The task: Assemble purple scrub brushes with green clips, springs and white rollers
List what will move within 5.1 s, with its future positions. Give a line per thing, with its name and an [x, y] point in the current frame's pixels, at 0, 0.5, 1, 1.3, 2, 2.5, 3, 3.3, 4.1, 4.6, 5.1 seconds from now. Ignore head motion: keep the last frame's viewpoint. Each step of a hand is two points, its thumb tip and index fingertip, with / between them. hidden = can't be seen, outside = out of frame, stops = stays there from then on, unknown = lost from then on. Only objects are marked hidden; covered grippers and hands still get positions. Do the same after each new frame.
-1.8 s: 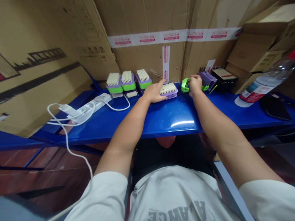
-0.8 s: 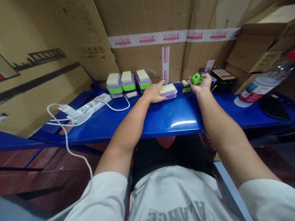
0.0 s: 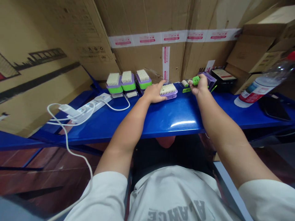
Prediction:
green plastic clip with round hole: [196, 80] [197, 80] [193, 80] [188, 83] [181, 84] [180, 86] [180, 86] [181, 87] stops
right hand: [196, 73]/[197, 76] [201, 73]/[199, 77] [193, 71]/[194, 75] [185, 75]/[188, 77] [176, 90]/[177, 80] [176, 94]/[174, 82] [176, 96]/[173, 83] [176, 97]/[174, 85] [177, 96]/[176, 85] [178, 95]/[176, 84] [178, 97]/[175, 88]

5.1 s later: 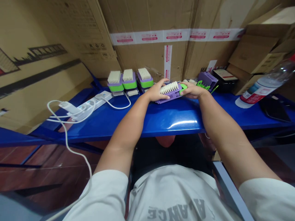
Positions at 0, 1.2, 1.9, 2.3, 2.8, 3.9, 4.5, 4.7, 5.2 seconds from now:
right hand: [179, 96]/[176, 87] [175, 96]/[174, 85] [174, 96]/[174, 85] [175, 97]/[175, 84] [176, 97]/[177, 84] [175, 98]/[174, 85] [175, 75]/[172, 85] [175, 75]/[173, 85] [177, 71]/[172, 85]

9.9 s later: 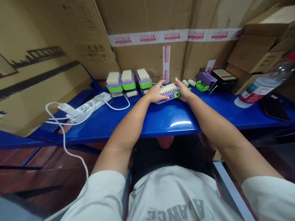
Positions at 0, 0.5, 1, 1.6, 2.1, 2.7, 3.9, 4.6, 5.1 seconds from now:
purple scrub brush with white bristles: [168, 93] [168, 92] [168, 92] [168, 92] [175, 73] [155, 77] [157, 78] [161, 82] [165, 84]
green plastic clip with round hole: [177, 95] [177, 94] [176, 95] [176, 95] [181, 83] hidden [164, 90] [164, 94] [161, 98]
green plate with metal springs: [189, 89] [189, 89] [189, 89] [189, 89] [189, 89] [189, 89] hidden [198, 67] [206, 64]
left hand: [166, 99]/[166, 81] [166, 99]/[166, 81] [166, 99]/[167, 81] [167, 99]/[167, 81] [171, 85]/[163, 72] [159, 71]/[161, 73] [161, 78]/[157, 76] [168, 85]/[159, 78] [169, 93]/[161, 80]
right hand: [172, 73]/[167, 84] [172, 73]/[166, 84] [170, 73]/[165, 83] [167, 79]/[168, 85] [184, 66]/[177, 70] [160, 93]/[154, 82] unknown

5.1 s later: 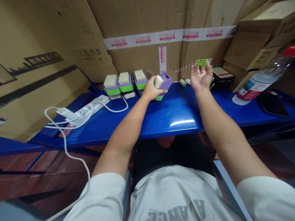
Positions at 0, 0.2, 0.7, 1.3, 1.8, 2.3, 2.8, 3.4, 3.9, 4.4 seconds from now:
green plate with metal springs: [202, 63] [202, 63] [197, 64] [188, 66] [186, 67] [184, 69] [180, 71] [178, 72] [177, 74] [176, 75]
left hand: [167, 93]/[159, 80] [167, 94]/[160, 82] [167, 95]/[162, 82] [167, 95]/[163, 83] stops
right hand: [203, 57]/[197, 61] [198, 57]/[193, 61] [196, 60]/[192, 61] [187, 64]/[187, 60] [183, 65]/[184, 63] [185, 70]/[185, 64] [180, 74]/[182, 66] [179, 76]/[179, 68] [178, 77]/[178, 68] [177, 79]/[177, 69]

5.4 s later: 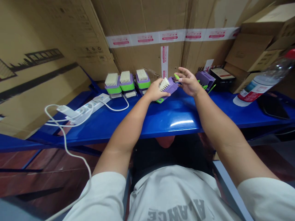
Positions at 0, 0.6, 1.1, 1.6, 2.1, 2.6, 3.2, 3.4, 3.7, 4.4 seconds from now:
right hand: [177, 81]/[178, 70] [176, 83]/[177, 71] [175, 83]/[176, 72] [175, 84]/[175, 73] [174, 84]/[175, 78] [174, 84]/[174, 78] [174, 84]/[174, 77] [174, 83]/[175, 77] [175, 81]/[178, 78] [174, 85]/[176, 80]

